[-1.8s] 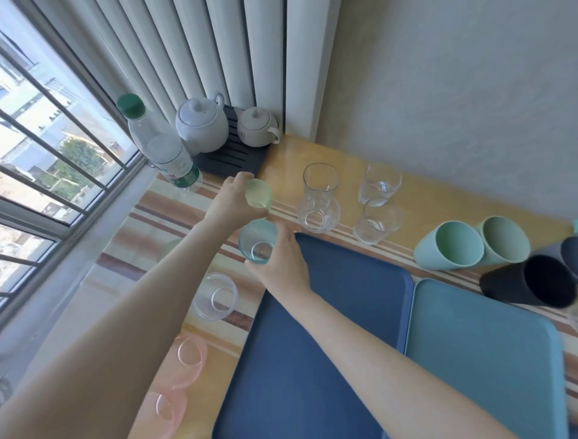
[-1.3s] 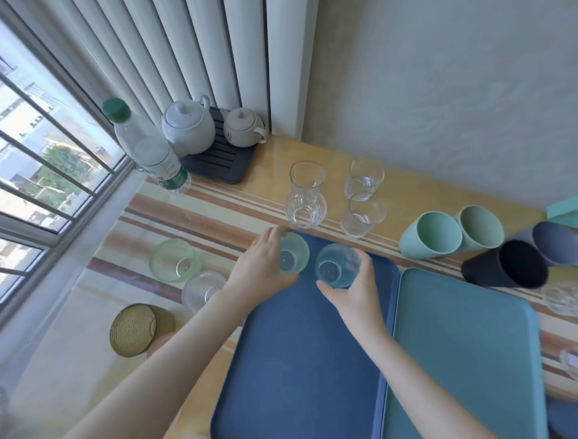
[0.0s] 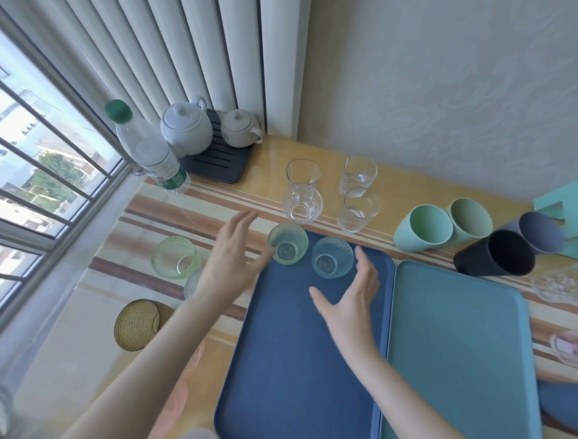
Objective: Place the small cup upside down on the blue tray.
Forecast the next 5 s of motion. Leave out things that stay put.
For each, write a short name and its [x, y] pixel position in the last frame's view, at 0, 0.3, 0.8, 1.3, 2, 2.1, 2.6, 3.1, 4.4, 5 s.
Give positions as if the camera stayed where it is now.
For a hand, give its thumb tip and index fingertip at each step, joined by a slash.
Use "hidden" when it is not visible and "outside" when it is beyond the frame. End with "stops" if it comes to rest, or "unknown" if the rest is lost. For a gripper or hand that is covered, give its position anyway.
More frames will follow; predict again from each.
translucent green cup: [176, 257] [176, 257] [184, 256] [271, 292] stops
clear frosted cup: [192, 285] [192, 285] [222, 292] [335, 311] [320, 309] stops
translucent pink cup: [194, 358] [194, 358] [194, 358] [194, 358] [194, 358] [194, 358] [194, 358] [165, 361] [315, 372] [308, 364]
translucent pink cup: [172, 408] [172, 408] [172, 408] [172, 408] [172, 408] [172, 408] [172, 408] [148, 417] [259, 353] [253, 352]
left hand: [274, 246]/[256, 207] [172, 287]/[169, 226] [198, 279]/[188, 227] [273, 314]/[269, 269] [275, 322]/[266, 269] [277, 329]/[261, 264] [143, 388]/[136, 338] outside/[163, 385] [262, 375]/[260, 331] [245, 383]/[238, 329]
right hand: [309, 289]/[354, 248] [207, 334]/[239, 275] [213, 313]/[234, 271] [313, 331]/[341, 295] [296, 328]/[329, 293] [297, 334]/[335, 293] [248, 408]/[253, 356] [182, 378]/[180, 311] [295, 396]/[322, 345] [300, 400]/[330, 353]

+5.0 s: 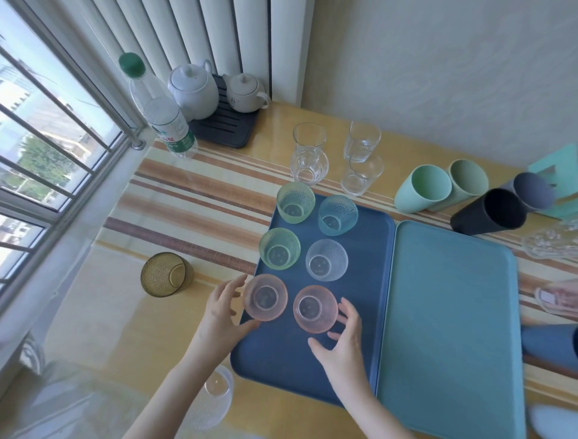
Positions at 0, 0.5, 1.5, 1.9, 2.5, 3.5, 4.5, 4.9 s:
translucent pink cup: [315, 309] [305, 323] [319, 307] [319, 308] [319, 308] [319, 308] [316, 306] [316, 303]
textured amber cup: [166, 274] [166, 274] [166, 274] [165, 276] [201, 339] [254, 354] stops
clear frosted cup: [212, 396] [212, 396] [212, 396] [212, 396] [285, 390] [306, 367] stops
left hand: [259, 324]/[250, 278] [161, 331]/[137, 286] [191, 300]/[158, 268] [194, 295]/[165, 265] [226, 369]/[203, 317] [260, 384]/[246, 323] [280, 318]/[263, 271] [271, 359]/[235, 293]
right hand: [308, 340]/[336, 299] [274, 392]/[327, 343] [298, 335]/[338, 296] [217, 415]/[231, 353] [265, 418]/[286, 355] [288, 400]/[323, 339] [295, 321]/[328, 290] [290, 399]/[338, 330]

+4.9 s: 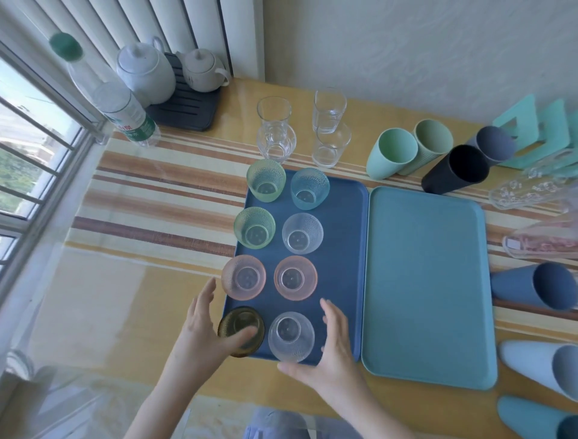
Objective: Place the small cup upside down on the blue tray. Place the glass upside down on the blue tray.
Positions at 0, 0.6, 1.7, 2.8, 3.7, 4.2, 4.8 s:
round faceted glass: [276, 142] [276, 142] [281, 137] [370, 240] [357, 238] [350, 238] [353, 242]
round clear glass: [331, 146] [331, 146] [327, 141] [354, 183] [352, 189] stops
left hand: [255, 333]/[215, 276] [259, 354]/[233, 311] [303, 151]/[257, 126] [367, 275]/[363, 220] [359, 259]/[352, 204] [278, 182]/[272, 158] [273, 174]/[270, 151]
right hand: [276, 366]/[319, 298] [274, 357]/[295, 310] [309, 141]/[349, 118] [347, 201]/[355, 160] [379, 210]/[381, 173] [336, 261]/[357, 221] [334, 265]/[363, 226]

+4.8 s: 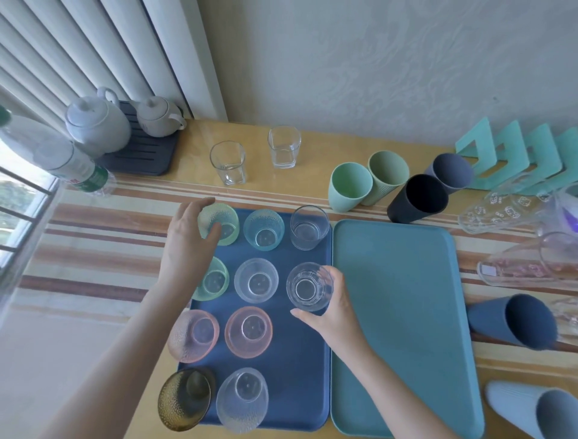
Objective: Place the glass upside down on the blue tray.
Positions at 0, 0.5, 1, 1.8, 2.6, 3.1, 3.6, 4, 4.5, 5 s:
square-based clear glass: [228, 163] [228, 163] [232, 159] [315, 410] [310, 411] [308, 413] [303, 410] [303, 409] stops
square clear glass: [284, 147] [284, 147] [280, 146] [366, 322] [308, 339] stops
left hand: [216, 222]/[213, 198] [245, 181]/[211, 136] [242, 173]/[228, 141] outside/[327, 365] [294, 407]/[301, 377] [297, 429]/[300, 383] outside/[295, 396] outside/[229, 379] outside/[238, 382] [264, 355]/[228, 311]
right hand: [291, 313]/[319, 267] [279, 156]/[309, 113] [288, 161]/[284, 127] [354, 358]/[366, 294] [300, 362]/[314, 314] [303, 363]/[314, 317] [355, 391]/[335, 344] outside/[309, 379] [308, 438]/[313, 372] [287, 303]/[313, 250]

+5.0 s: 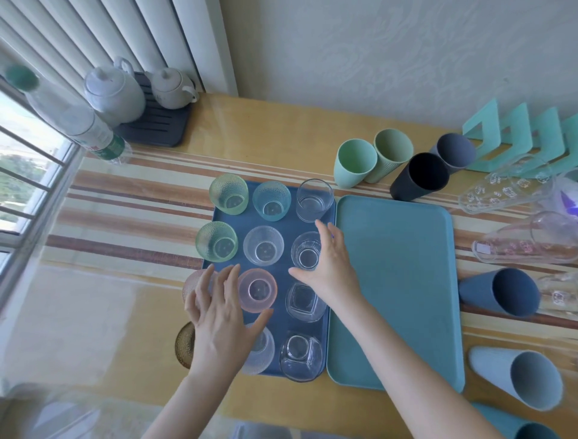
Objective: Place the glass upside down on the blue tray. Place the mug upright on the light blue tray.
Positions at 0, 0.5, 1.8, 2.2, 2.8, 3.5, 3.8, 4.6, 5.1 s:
round faceted glass: [307, 251] [308, 248] [324, 249] stops
mint green mug: [355, 163] [355, 163] [355, 163] [364, 159] [391, 164] [387, 200] [389, 198] [405, 204] [405, 204]
sage green mug: [390, 152] [390, 152] [390, 152] [387, 151] [450, 169] [405, 213] [404, 213] [415, 212] [415, 212]
black mug: [420, 177] [420, 177] [420, 177] [420, 177] [420, 177] [420, 177] [420, 177] [420, 177] [436, 170]
left hand: [270, 309]/[237, 271] [272, 314]/[245, 278] [318, 228]/[299, 187] [370, 174]/[360, 121] [390, 189]/[387, 139] [377, 220]/[378, 177] [375, 219]/[377, 174] [418, 175]/[410, 139] [441, 188]/[426, 157]
right hand: [291, 267]/[317, 220] [293, 260]/[319, 220] [389, 217]/[412, 177] [378, 166]/[401, 117] [434, 194]/[469, 134] [392, 228]/[420, 190] [393, 229]/[420, 189] [459, 173]/[494, 137] [449, 175]/[437, 132]

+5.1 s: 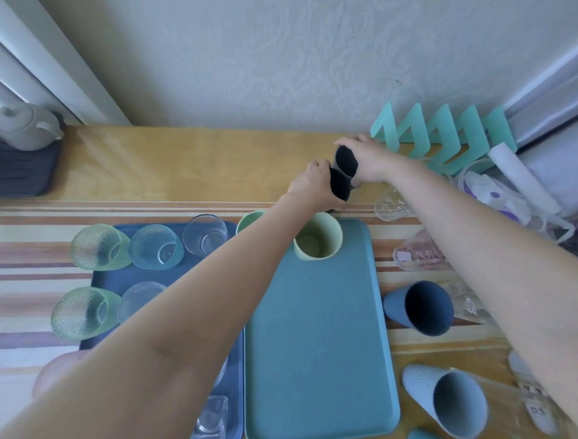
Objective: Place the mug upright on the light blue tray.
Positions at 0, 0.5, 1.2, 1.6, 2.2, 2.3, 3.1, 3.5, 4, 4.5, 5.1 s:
mint green mug: [250, 222] [250, 222] [250, 222] [250, 222] [250, 222] [250, 222] [264, 237] stops
black mug: [337, 185] [299, 185] [272, 300] [274, 295] [269, 298] [269, 298] [269, 298] [269, 298] [272, 297] [272, 297] [268, 299]
grey mug: [346, 161] [402, 183] [322, 299] [320, 293] [322, 293] [322, 293] [322, 293] [322, 293] [329, 294] stops
left hand: [344, 204]/[327, 170] [313, 221]/[305, 137] [285, 321]/[262, 266] [286, 314]/[266, 265] [290, 314]/[255, 262] [277, 288]/[246, 243] [275, 246]/[259, 200] [276, 349]/[261, 275] [275, 324]/[259, 271] [269, 325]/[258, 271] [401, 358]/[421, 296]
right hand: [354, 187]/[336, 142] [389, 211]/[418, 136] [306, 320]/[337, 270] [301, 313]/[334, 263] [313, 299]/[356, 250] [323, 266]/[360, 223] [313, 243]/[337, 196] [300, 327]/[341, 268] [313, 320]/[336, 271] [313, 318]/[341, 266] [415, 417]/[494, 380]

